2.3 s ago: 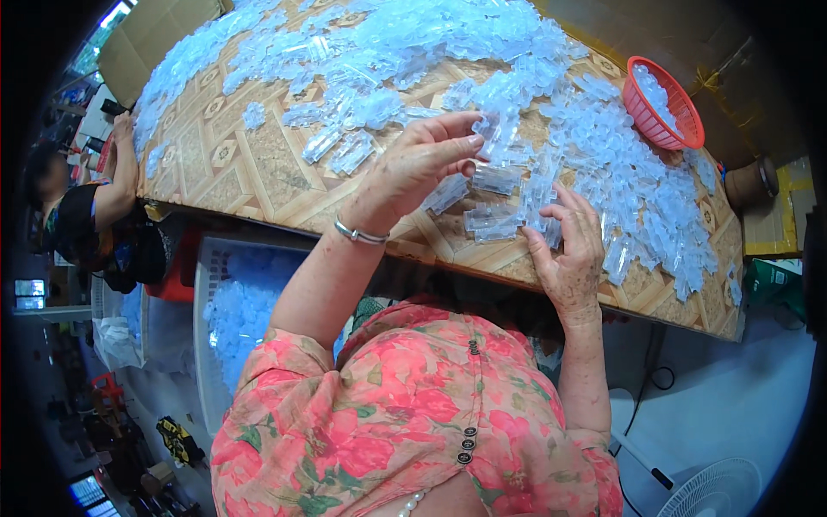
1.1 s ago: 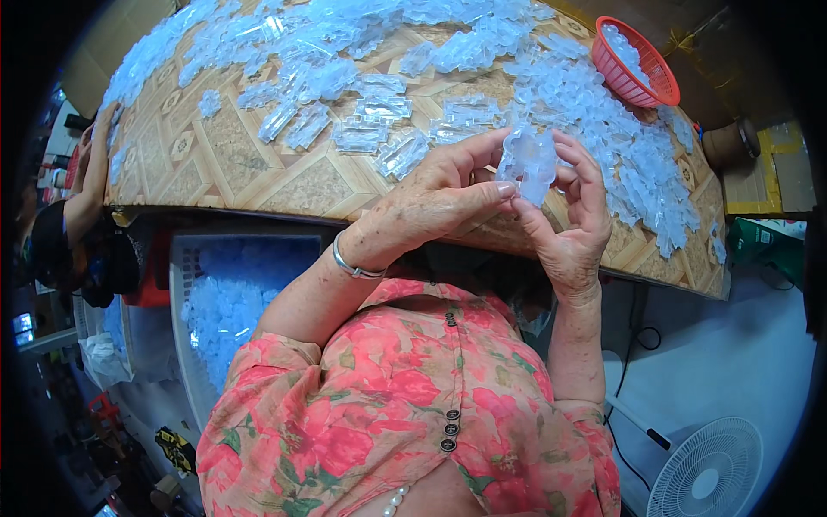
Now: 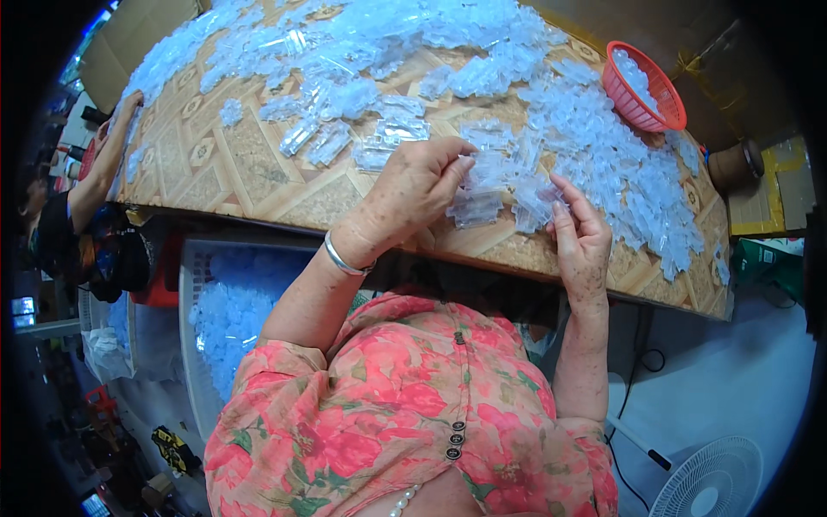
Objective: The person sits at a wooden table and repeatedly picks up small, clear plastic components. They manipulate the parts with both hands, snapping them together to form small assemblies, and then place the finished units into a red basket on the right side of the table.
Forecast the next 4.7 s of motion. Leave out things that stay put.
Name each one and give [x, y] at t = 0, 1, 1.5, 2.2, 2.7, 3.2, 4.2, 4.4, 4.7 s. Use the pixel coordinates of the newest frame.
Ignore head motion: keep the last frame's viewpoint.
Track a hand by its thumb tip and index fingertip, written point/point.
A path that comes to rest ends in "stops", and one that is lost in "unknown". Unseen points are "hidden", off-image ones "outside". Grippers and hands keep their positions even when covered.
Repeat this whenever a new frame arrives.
clear plastic shell half with round hole: [476, 168] [470, 90] [490, 134] [533, 173] [544, 183] [545, 196] [551, 205] [552, 204] [544, 207]
clear plastic shell half: [536, 199] [529, 190] [531, 194] [543, 189] [558, 193] [551, 201] [556, 210] [556, 209] [549, 212]
left hand: [469, 162]/[474, 153] [447, 83]/[476, 78] [460, 114]/[498, 118] [523, 168]/[528, 141] [527, 192]/[539, 156] [531, 194]/[543, 161] [537, 209]/[555, 176] [542, 224]/[556, 171] [533, 233]/[552, 180]
right hand: [553, 206]/[553, 176] [537, 206]/[543, 178] [532, 209]/[546, 178] [521, 214]/[547, 176] [529, 225]/[582, 157] [523, 228]/[574, 163] [523, 234]/[577, 169] [526, 228]/[581, 172] [523, 233]/[571, 180]

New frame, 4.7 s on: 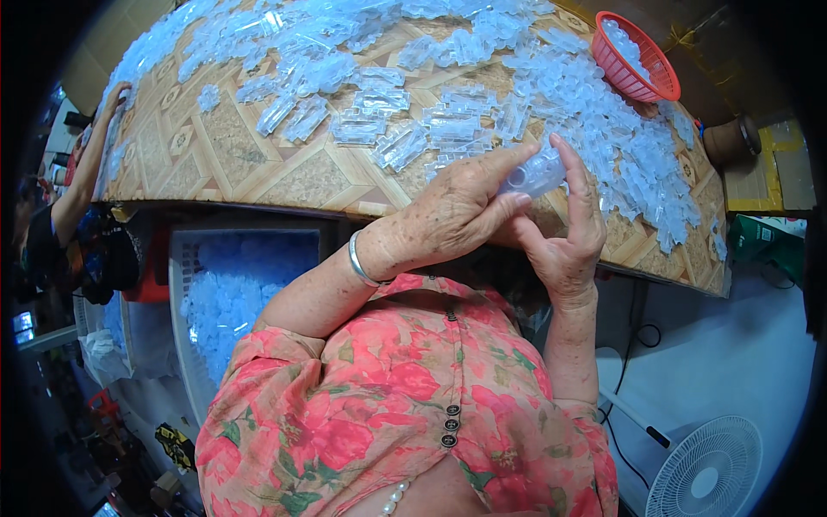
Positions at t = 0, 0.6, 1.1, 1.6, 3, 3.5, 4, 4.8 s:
clear plastic shell half with round hole: [534, 173] [530, 192] [516, 180] [513, 215] [512, 200] [509, 202] [515, 196] [523, 220]
clear plastic shell half: [539, 178] [531, 198] [518, 187] [514, 220] [513, 205] [510, 206] [517, 200] [525, 224]
left hand: [522, 201]/[541, 145] [520, 215]/[534, 173] [510, 201]/[504, 172] [504, 231]/[508, 200] [505, 220]/[510, 184] [503, 218]/[511, 186] [517, 208]/[520, 180] [518, 207]/[530, 198]
right hand: [513, 202]/[561, 145] [544, 209]/[553, 175] [534, 191]/[541, 162] [581, 121]/[595, 110] [529, 213]/[533, 188] [516, 209]/[515, 188] [533, 196]/[541, 191] [521, 196]/[523, 209]

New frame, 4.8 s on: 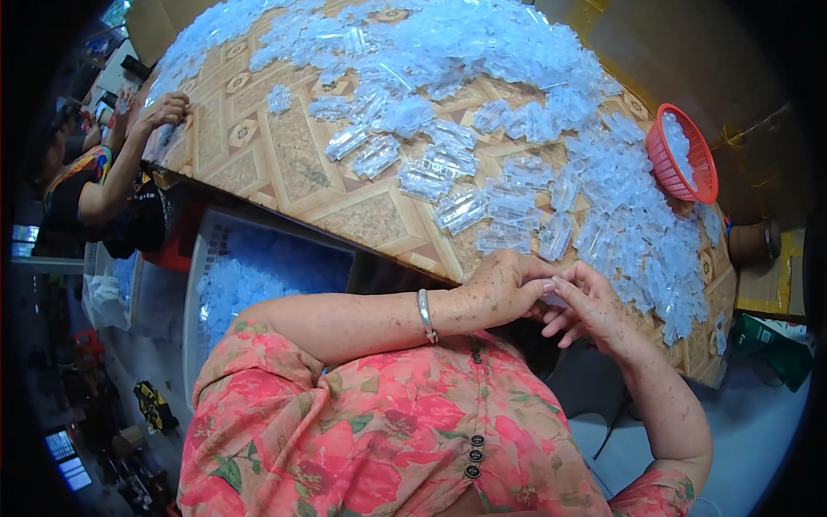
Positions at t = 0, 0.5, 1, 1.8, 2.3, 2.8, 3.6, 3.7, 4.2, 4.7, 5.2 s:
clear plastic shell half with round hole: [550, 296] [534, 289] hidden hidden hidden hidden hidden hidden hidden hidden hidden
clear plastic shell half: [552, 300] [534, 293] hidden hidden hidden hidden hidden hidden hidden hidden hidden
clear plastic shell half with round hole: [425, 180] [425, 180] [425, 180] [425, 180] [424, 184] [424, 184] [414, 177] [411, 169] [462, 221] [460, 214] [524, 282]
clear plastic shell half: [450, 159] [450, 159] [450, 159] [450, 159] [450, 159] [453, 153] [480, 164] [493, 161] [506, 275] [541, 248] [581, 290]
left hand: [550, 284]/[561, 276] [517, 280]/[534, 271] [354, 254]/[356, 229] [418, 193]/[438, 163] [430, 205]/[425, 157] [432, 207]/[424, 157] [422, 192]/[404, 162] [419, 183]/[400, 164] [466, 225]/[469, 201] [472, 223]/[484, 211] [527, 253]/[546, 230]
right hand: [555, 276]/[553, 284] [575, 271]/[560, 271] [576, 275]/[558, 275] [560, 285]/[555, 280] [487, 176]/[496, 145] [470, 172]/[485, 151] [484, 173]/[506, 152] [495, 165]/[518, 152] [507, 258]/[515, 240] [540, 236]/[550, 218] [563, 288]/[590, 263]

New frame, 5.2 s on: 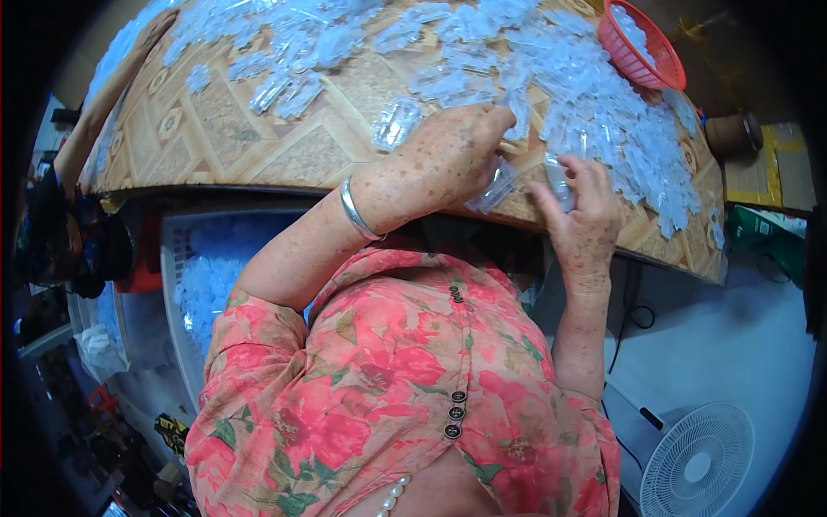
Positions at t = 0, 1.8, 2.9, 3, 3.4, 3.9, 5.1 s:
clear plastic shell half with round hole: [492, 186] [541, 166] [541, 175] stops
left hand: [490, 157]/[505, 127] [535, 164]/[547, 132] [535, 175]/[551, 138] [534, 177]/[552, 137] [542, 188]/[557, 133] [535, 206]/[546, 137] [539, 195]/[553, 143]
right hand: [539, 189]/[563, 157] [500, 200]/[569, 138] [499, 201]/[569, 152] [497, 200]/[570, 151] [497, 202]/[577, 156] [493, 198]/[571, 156] [497, 194]/[571, 142]

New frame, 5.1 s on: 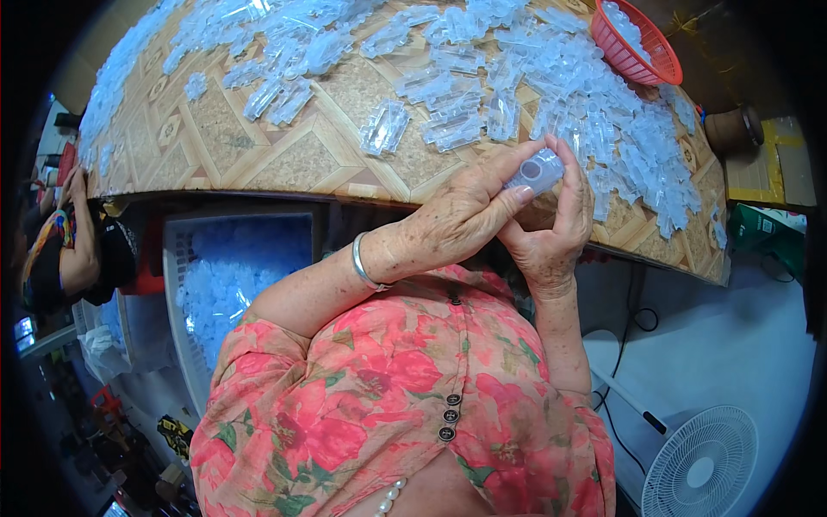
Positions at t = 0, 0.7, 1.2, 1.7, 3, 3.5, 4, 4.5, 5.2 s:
clear plastic shell half with round hole: [535, 173] [519, 157] [530, 169] [543, 167] [504, 183] [506, 177] stops
clear plastic shell half: [540, 178] [525, 164] [534, 176] [547, 173] [505, 188] [508, 183] stops
small translucent plastic cap: hidden hidden hidden hidden hidden hidden [594, 74] [553, 184] [542, 181]
left hand: [527, 194]/[541, 141] [522, 182]/[534, 133] [529, 193]/[542, 143] [540, 190]/[551, 140] [493, 195]/[505, 166] [496, 194]/[506, 161] [497, 193]/[507, 153] stops
right hand: [486, 195]/[560, 139] [560, 464]/[481, 379] [561, 474]/[476, 389] [513, 219]/[583, 155] [511, 201]/[525, 174] [599, 94]/[599, 73] [588, 74]/[594, 68] [561, 188]/[566, 178] [534, 194]/[545, 170]

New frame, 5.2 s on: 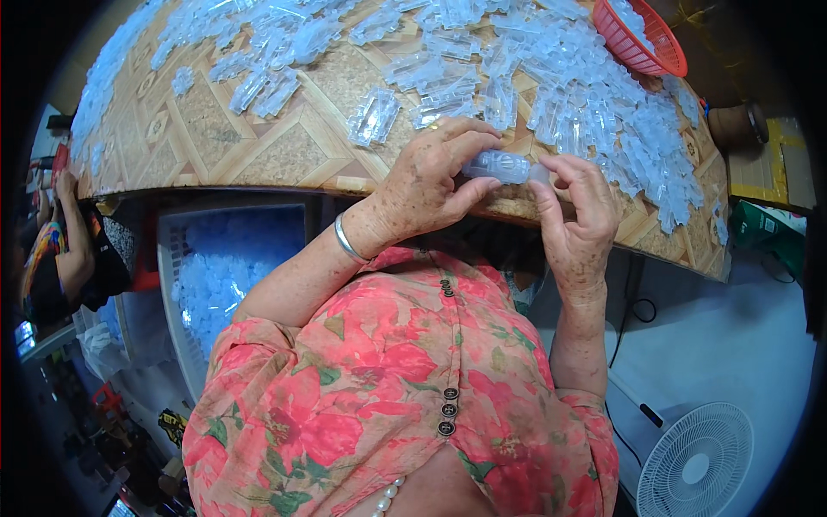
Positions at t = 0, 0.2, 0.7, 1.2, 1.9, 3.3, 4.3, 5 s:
clear plastic shell half with round hole: [498, 165] [496, 165] [499, 163] [501, 164] [511, 184] hidden hidden hidden
clear plastic shell half: [499, 172] [497, 170] [501, 168] [504, 169] [514, 188] hidden hidden hidden
small translucent plastic cap: [539, 173] [523, 168] [522, 167] [522, 164] hidden hidden hidden hidden
clear plastic shell half: [373, 27] [373, 27] [373, 27] [373, 27] [373, 27] [373, 27] [370, 49] [392, 86]
left hand: [490, 183]/[501, 144] [490, 182]/[502, 145] [491, 182]/[505, 143] [506, 172]/[510, 148] [509, 173]/[513, 156] [361, 60]/[363, 30] [381, 57]/[355, 43] [364, 72]/[402, 65]
right hand: [531, 186]/[543, 162] [511, 178]/[522, 155] [506, 173]/[517, 143] [521, 160]/[514, 159] [514, 154]/[511, 166] [519, 175]/[507, 165] [517, 187]/[510, 174] [442, 154]/[483, 107]

